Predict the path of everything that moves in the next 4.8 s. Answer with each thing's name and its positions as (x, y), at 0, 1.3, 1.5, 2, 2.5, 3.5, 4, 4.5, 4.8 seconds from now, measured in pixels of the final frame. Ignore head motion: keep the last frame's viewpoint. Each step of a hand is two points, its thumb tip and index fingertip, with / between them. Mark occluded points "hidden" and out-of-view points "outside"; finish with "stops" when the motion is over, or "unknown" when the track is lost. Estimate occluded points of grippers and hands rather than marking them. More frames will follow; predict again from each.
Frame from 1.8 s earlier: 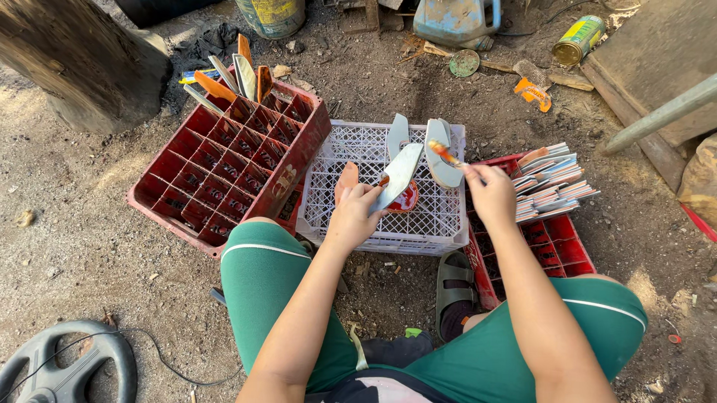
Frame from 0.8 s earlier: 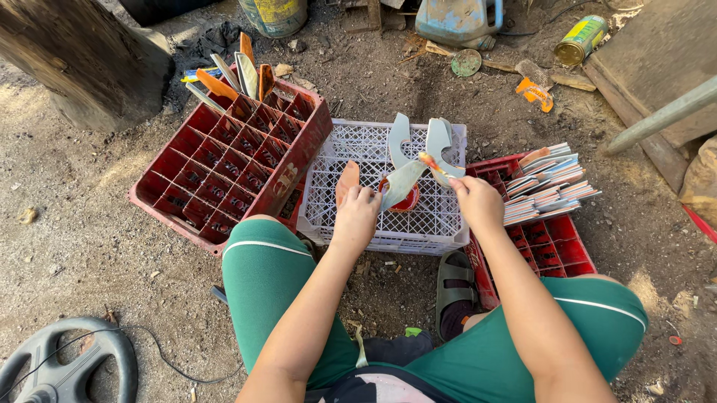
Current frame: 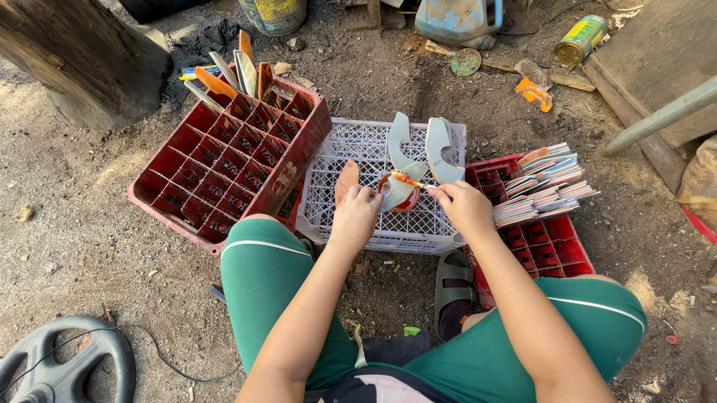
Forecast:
grey curved flat piece: (399, 188) (383, 172) (377, 167) (382, 180) (418, 192) (379, 178) (380, 182) (375, 187) (373, 184)
glue-stained toothbrush: (419, 185) (452, 166) (427, 199) (448, 183) (456, 156) (399, 208) (419, 183) (417, 197) (410, 197)
left hand: (372, 211)/(379, 195) (383, 211)/(368, 180) (390, 196)/(387, 185) (396, 201)/(399, 186) (376, 212)/(395, 174) (356, 195)/(356, 185) (360, 191)/(361, 183) (354, 202)/(354, 194) (355, 195)/(354, 190)
right hand: (429, 194)/(437, 194) (447, 184)/(442, 198) (414, 205)/(410, 217) (426, 192)/(426, 199) (439, 183)/(438, 183) (415, 207)/(417, 209) (422, 201)/(422, 201) (429, 199)/(436, 198) (422, 202)/(428, 202)

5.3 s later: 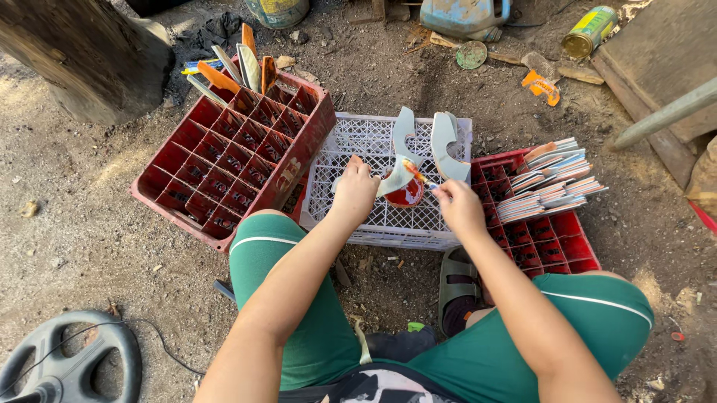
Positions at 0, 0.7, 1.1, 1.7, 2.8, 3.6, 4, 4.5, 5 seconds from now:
grey curved flat piece: (389, 184) (381, 186) (385, 188) (385, 190) (380, 189) (381, 192) stops
glue-stained toothbrush: (427, 182) (427, 195) (421, 191) (433, 192) (418, 197) (434, 188) (426, 198) (439, 177) (432, 185)
left hand: (367, 189)/(371, 182) (361, 195)/(362, 192) (366, 202)/(376, 185) (360, 208)/(371, 188) (359, 192)/(365, 186) (359, 198)/(363, 190) (375, 188)/(388, 191) (362, 191)/(386, 192) (362, 190)/(386, 191)
right hand: (426, 198)/(433, 199) (436, 200)/(444, 201) (430, 200)/(438, 201) (444, 196)/(451, 197) (434, 200)/(441, 197) (440, 196)/(446, 195) (434, 199)/(443, 199) (445, 189)/(453, 189) (441, 193)/(443, 195)

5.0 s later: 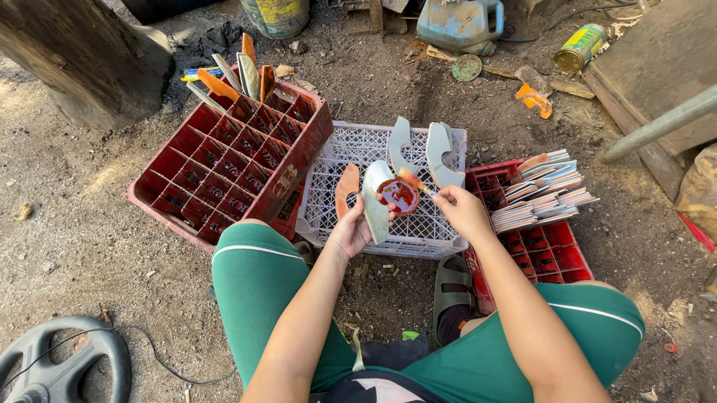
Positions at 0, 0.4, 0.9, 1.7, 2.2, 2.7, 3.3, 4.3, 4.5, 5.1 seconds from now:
glue-stained toothbrush: (426, 189) (405, 201) (416, 193) (404, 198) (425, 184) (411, 192) (431, 180) (428, 189) (448, 172) (420, 189)
left hand: (357, 194)/(381, 195) (366, 196)/(389, 200) (367, 198)/(391, 202) (373, 202)/(392, 203) (366, 198)/(387, 199) (362, 196)/(385, 197) (369, 202)/(390, 202) (362, 201)/(386, 201) (363, 201)/(389, 200) (365, 206)/(392, 212)
right hand: (435, 197)/(437, 199) (419, 205)/(423, 204) (420, 203)/(421, 202) (415, 203)/(420, 204) (426, 197)/(435, 198) (422, 199)/(429, 198) (432, 191)/(436, 194) (434, 192)/(437, 192) (452, 180)/(457, 178) (425, 197)/(432, 195)

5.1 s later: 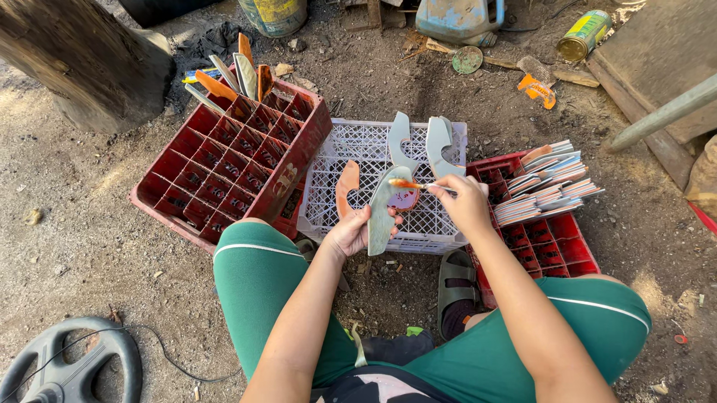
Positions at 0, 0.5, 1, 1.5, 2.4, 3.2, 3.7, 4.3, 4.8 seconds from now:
grey curved flat piece: (380, 208) (378, 209) (371, 202) (361, 188) hidden (197, 122) (205, 132) (204, 129) (188, 122)
glue-stained toothbrush: (419, 186) (411, 196) (437, 185) (416, 196) (361, 154) stops
left hand: (364, 204)/(392, 210) (363, 206)/(389, 212) (355, 203)/(384, 204) (353, 208)/(348, 187) (213, 101)/(208, 89) (187, 100)/(188, 93) (195, 130)/(196, 116) (197, 138)/(181, 90) (196, 134)/(148, 91)
right hand: (424, 194)/(432, 192) (427, 194)/(432, 191) (436, 189)/(441, 186) (430, 191)/(436, 185) (417, 179)/(425, 164) (279, 112)/(278, 102) (246, 125)/(246, 117) (267, 140)/(269, 134) (272, 146)/(273, 139)

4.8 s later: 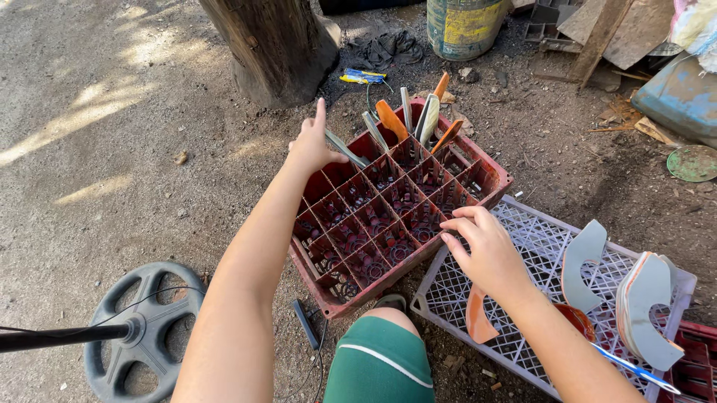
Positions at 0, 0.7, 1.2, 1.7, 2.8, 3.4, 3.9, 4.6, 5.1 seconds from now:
glue-stained toothbrush: (627, 366) (627, 366) hidden hidden (586, 351) (662, 381) (631, 386) outside (637, 393)
orange curved flat piece: (476, 310) (476, 310) (476, 310) (476, 310) (487, 290) (492, 286) (559, 304) (516, 293) (523, 302)
left hand: (346, 159)/(317, 100) (331, 127)/(327, 119) (346, 134)/(345, 130) (315, 122)/(300, 119) (489, 315)/(462, 285) (477, 300)/(473, 288) (541, 304)/(537, 301) (497, 293)/(507, 294) (502, 295)/(513, 301)
right hand: (444, 239)/(447, 227) (425, 220)/(427, 212) (347, 137)/(351, 132) (368, 147)/(369, 141) (603, 364)/(609, 345) (674, 402)/(681, 392) (641, 401)/(645, 392) outside outside/(656, 398)

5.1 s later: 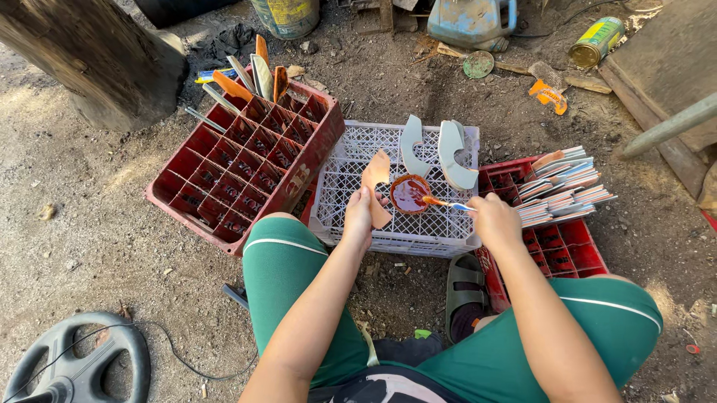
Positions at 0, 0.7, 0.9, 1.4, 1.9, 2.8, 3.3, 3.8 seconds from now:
glue-stained toothbrush: (453, 205) (445, 178) (443, 176) (458, 207) (444, 174) (420, 194) (420, 197) (437, 184)
orange curved flat piece: (373, 182) (377, 185) (380, 186) (378, 184) (378, 183) (393, 180) (394, 181) (392, 175)
left hand: (363, 187)/(375, 190) (369, 194)/(381, 193) (370, 193)/(379, 187) (370, 192)/(379, 187) (371, 193)/(379, 186) (381, 191)/(390, 187) (380, 190)/(390, 187) (374, 188)/(386, 184)
right hand: (468, 213)/(470, 207) (461, 200)/(453, 195) (458, 201)/(449, 194) (483, 217)/(473, 205) (468, 198)/(463, 182) (436, 203)/(434, 195) (441, 202)/(440, 194) (448, 201)/(446, 192)

